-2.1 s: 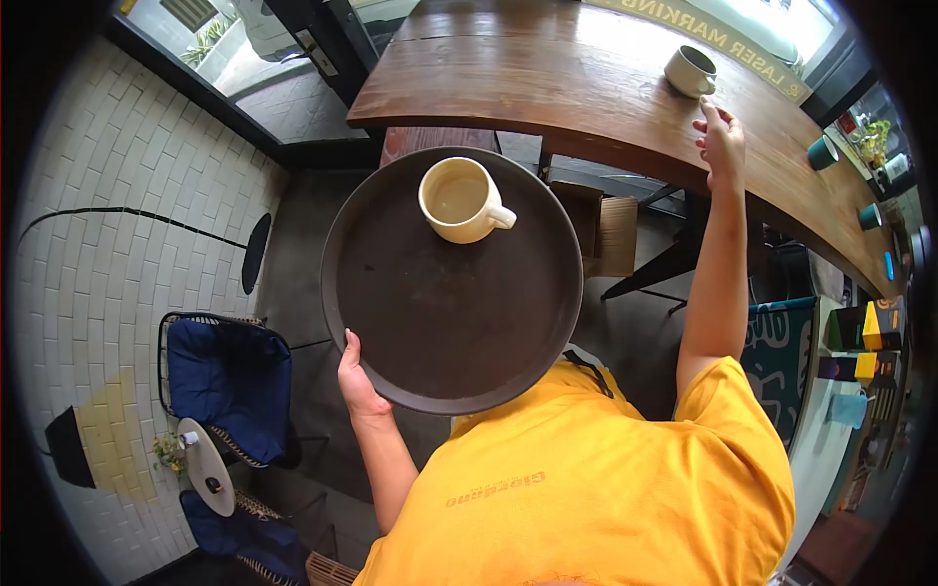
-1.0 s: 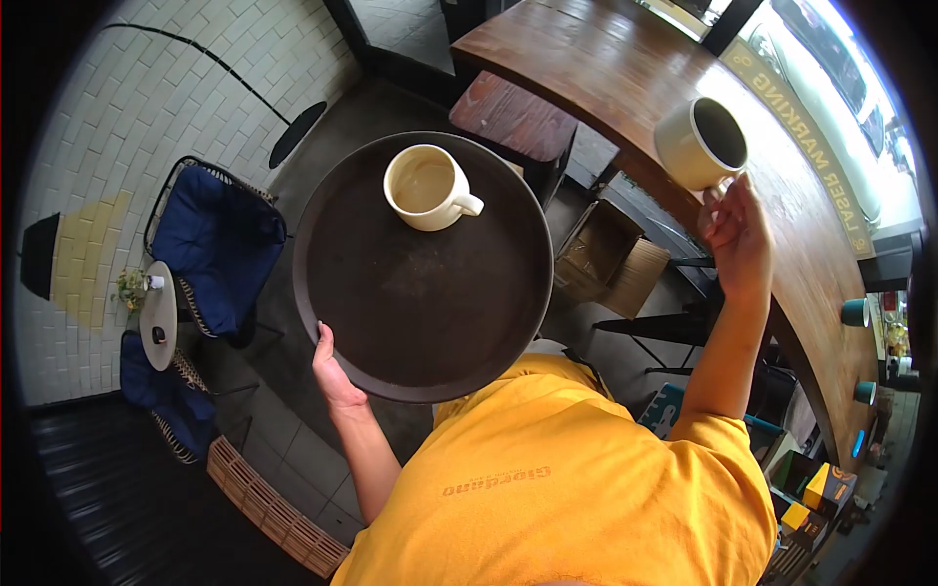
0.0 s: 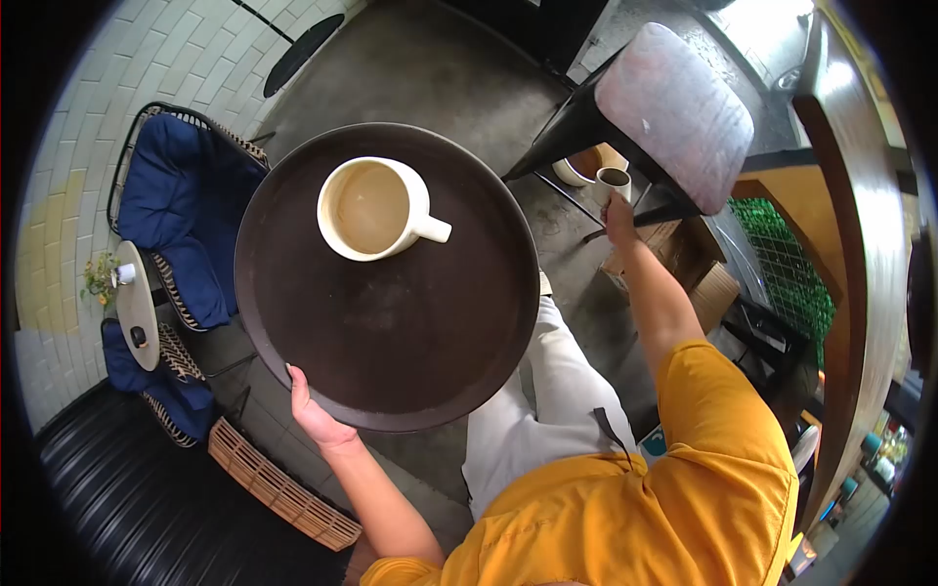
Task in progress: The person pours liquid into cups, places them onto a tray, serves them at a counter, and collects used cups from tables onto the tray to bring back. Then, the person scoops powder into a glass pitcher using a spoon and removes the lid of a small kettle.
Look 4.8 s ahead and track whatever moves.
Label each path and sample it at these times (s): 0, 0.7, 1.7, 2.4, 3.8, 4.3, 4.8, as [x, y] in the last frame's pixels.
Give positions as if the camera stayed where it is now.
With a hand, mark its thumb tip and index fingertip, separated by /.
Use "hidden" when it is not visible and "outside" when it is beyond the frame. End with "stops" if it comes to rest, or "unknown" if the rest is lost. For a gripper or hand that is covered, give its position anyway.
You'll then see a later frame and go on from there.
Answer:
round dark brown serving tray: [387, 277] [400, 252] [337, 367] [331, 436] [199, 513] [162, 469] [152, 449]
cream mug with milky coffee: [374, 208] [375, 205] [295, 273] [247, 345] [159, 488] [139, 454] [139, 437]
off-white mug with dark coffee: [613, 186] hidden [620, 356] [325, 551] [214, 537] [169, 495] [154, 473]
left hand: [291, 367]/[308, 340] [316, 336]/[332, 312] [274, 453]/[287, 422] [283, 502]/[288, 473] [236, 553]/[230, 535] [187, 524]/[186, 510] [169, 501]/[170, 489]
right hand: [611, 189]/[603, 196] [621, 157]/[630, 149] [659, 388]/[624, 392] [374, 555]/[388, 537] [151, 465]/[156, 448] [129, 373]/[135, 366] [143, 348]/[151, 336]

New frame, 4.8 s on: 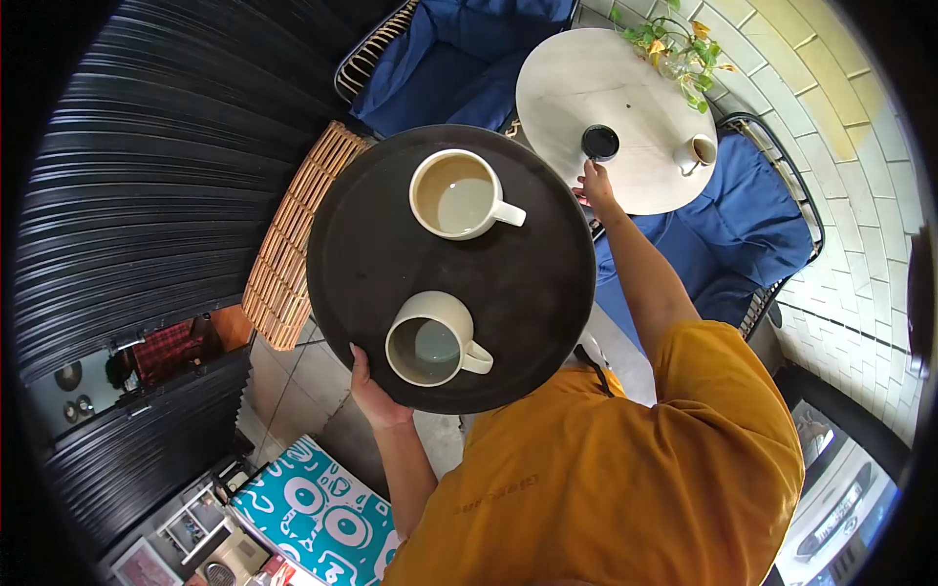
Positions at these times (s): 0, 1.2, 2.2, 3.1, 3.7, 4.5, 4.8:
round dark brown serving tray: [451, 270] [501, 369] [577, 560] [644, 537] [641, 526] [646, 539] [647, 564]
cream mug with milky coffee: [456, 193] [557, 317] [616, 561] [658, 541] [652, 526] [663, 539] [673, 563]
off-white mug with dark coffee: [429, 338] [456, 397] [555, 557] [628, 540] [624, 534] [627, 546] [632, 565]
black cup with wooden handle: [599, 142] [664, 339] [586, 578] [632, 549] [631, 555] [629, 565] outside
left hand: [355, 347]/[371, 322] [390, 380]/[418, 364] [565, 556]/[569, 549] [653, 532]/[651, 527] [646, 522]/[646, 516] [646, 538]/[647, 529] [645, 561]/[646, 553]
right hand: [585, 159]/[589, 163] [651, 356]/[634, 352] [575, 576]/[569, 569] [628, 545]/[625, 541] [635, 539]/[631, 540] [618, 567]/[614, 565] outside

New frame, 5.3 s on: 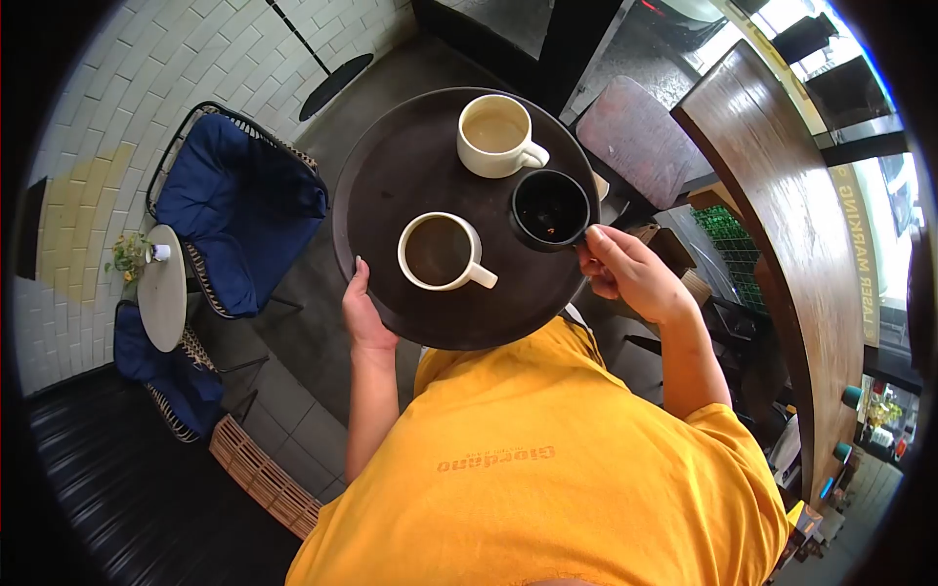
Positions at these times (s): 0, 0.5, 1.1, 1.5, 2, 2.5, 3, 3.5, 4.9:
round dark brown serving tray: [466, 218] [485, 216] [499, 203] [470, 205] [400, 335] [433, 570] outside outside outside
cream mug with milky coffee: [494, 136] [523, 132] [538, 123] [505, 128] [401, 241] [400, 557] outside outside outside
off-white mug with dark coffee: [440, 252] [455, 253] [465, 239] [447, 256] [384, 402] [437, 581] outside outside outside
black cup with wooden handle: [550, 209] [551, 219] [558, 209] [536, 215] [464, 339] [456, 557] outside outside outside
left hand: [361, 258]/[386, 238] [370, 252]/[395, 232] [382, 233]/[407, 218] [363, 259]/[387, 238] [331, 454]/[325, 421] outside outside outside outside
right hand: [594, 226]/[583, 258] [588, 240]/[578, 269] [616, 118]/[587, 133] [568, 113]/[550, 122] [478, 194]/[468, 193] [414, 513]/[407, 490] outside outside outside

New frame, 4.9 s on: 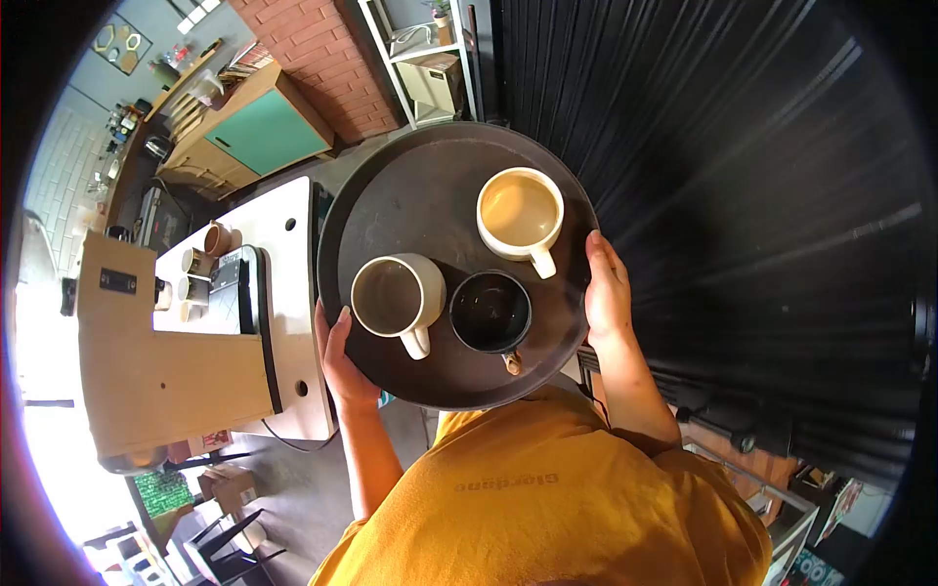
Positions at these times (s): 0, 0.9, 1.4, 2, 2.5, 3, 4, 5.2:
round dark brown serving tray: [459, 265] [436, 98] [410, 39] [292, 69] [226, 123] [185, 162] [169, 293] [161, 314]
cream mug with milky coffee: [520, 214] [472, 46] outside [295, 26] [216, 89] [167, 137] [140, 286] [132, 312]
off-white mug with dark coffee: [399, 296] [393, 82] [376, 23] [266, 68] [206, 121] [168, 156] [154, 287] [143, 302]
black cup with wooden handle: [490, 312] [454, 90] [422, 25] [302, 47] [230, 97] [184, 134] [154, 269] [143, 294]
left hand: [343, 315]/[337, 286] [358, 88]/[352, 88] [348, 35]/[342, 39] [244, 81]/[238, 92] [195, 133]/[189, 148] [162, 163]/[160, 180] [166, 294]/[167, 308] [147, 298]/[152, 300]
right hand: [595, 234]/[573, 228] [518, 51]/[523, 67] outside/[466, 3] [322, 13]/[323, 24] [233, 71]/[234, 81] [178, 120]/[180, 131] [136, 270]/[139, 277] [131, 306]/[132, 308]

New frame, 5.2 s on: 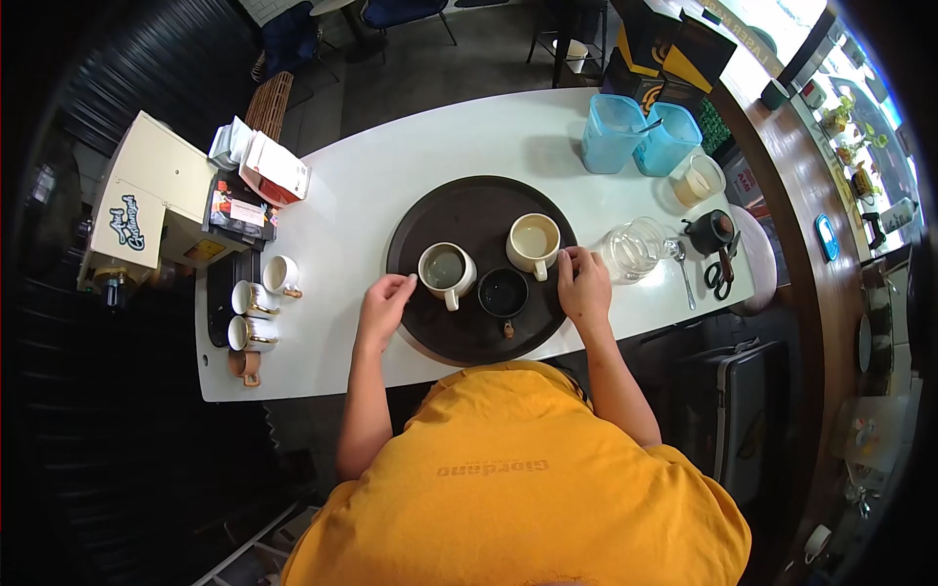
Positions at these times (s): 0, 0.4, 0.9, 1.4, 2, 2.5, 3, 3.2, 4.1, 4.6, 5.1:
cream mug with milky coffee: [533, 243] [532, 243] [535, 233] [460, 201] [323, 234] [303, 226] [294, 223] stops
off-white mug with dark coffee: [447, 271] [447, 271] [436, 275] [337, 339] [283, 361] stops
left hand: [411, 280]/[407, 281] [446, 295]/[456, 306] [432, 304]/[442, 316] [338, 367]/[351, 379] [289, 383]/[298, 393] stops
right hand: [564, 257]/[574, 255] [539, 264]/[541, 272] [543, 257]/[537, 272] [475, 228]/[476, 248] [327, 251]/[337, 261] [306, 238]/[316, 248] [297, 232]/[306, 241] [294, 229]/[303, 238] [294, 228]/[305, 232] [279, 286]/[301, 265] [270, 277]/[289, 256]

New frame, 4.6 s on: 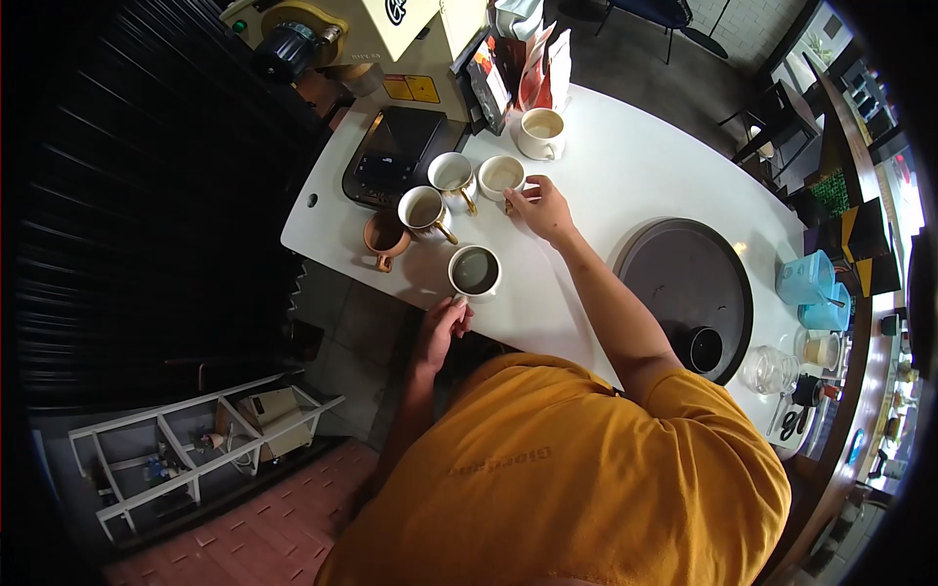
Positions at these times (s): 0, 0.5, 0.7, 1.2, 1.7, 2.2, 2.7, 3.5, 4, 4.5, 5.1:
off-white mug with dark coffee: [473, 272] [475, 273] [474, 273] [475, 271] [476, 270] [494, 244] [519, 196] [522, 169] stops
black cup with wooden handle: [701, 349] [701, 349] [701, 349] [701, 349] [701, 349] [701, 349] [701, 349] [703, 350] [700, 338] [598, 269] [514, 235]
small white cup with wooden handle: [501, 179] [490, 160] [486, 157] [479, 153] stops
left hand: [459, 301]/[462, 318] [460, 302]/[460, 317] [461, 302]/[461, 317] [462, 301]/[462, 316] [462, 300]/[463, 315] [483, 273]/[488, 289] [514, 223]/[522, 232] [529, 212]/[522, 191] [518, 235]/[496, 208] [457, 287]/[454, 275] [383, 289]/[386, 276]
right hand: [505, 192]/[529, 185] [493, 174]/[516, 165] [489, 170]/[510, 163] [482, 166]/[505, 161] [478, 166]/[505, 162] [568, 195]/[578, 191] [668, 248]/[676, 242] [685, 365]/[734, 329] [690, 357]/[727, 320] [593, 299]/[622, 244] [497, 261]/[534, 211]

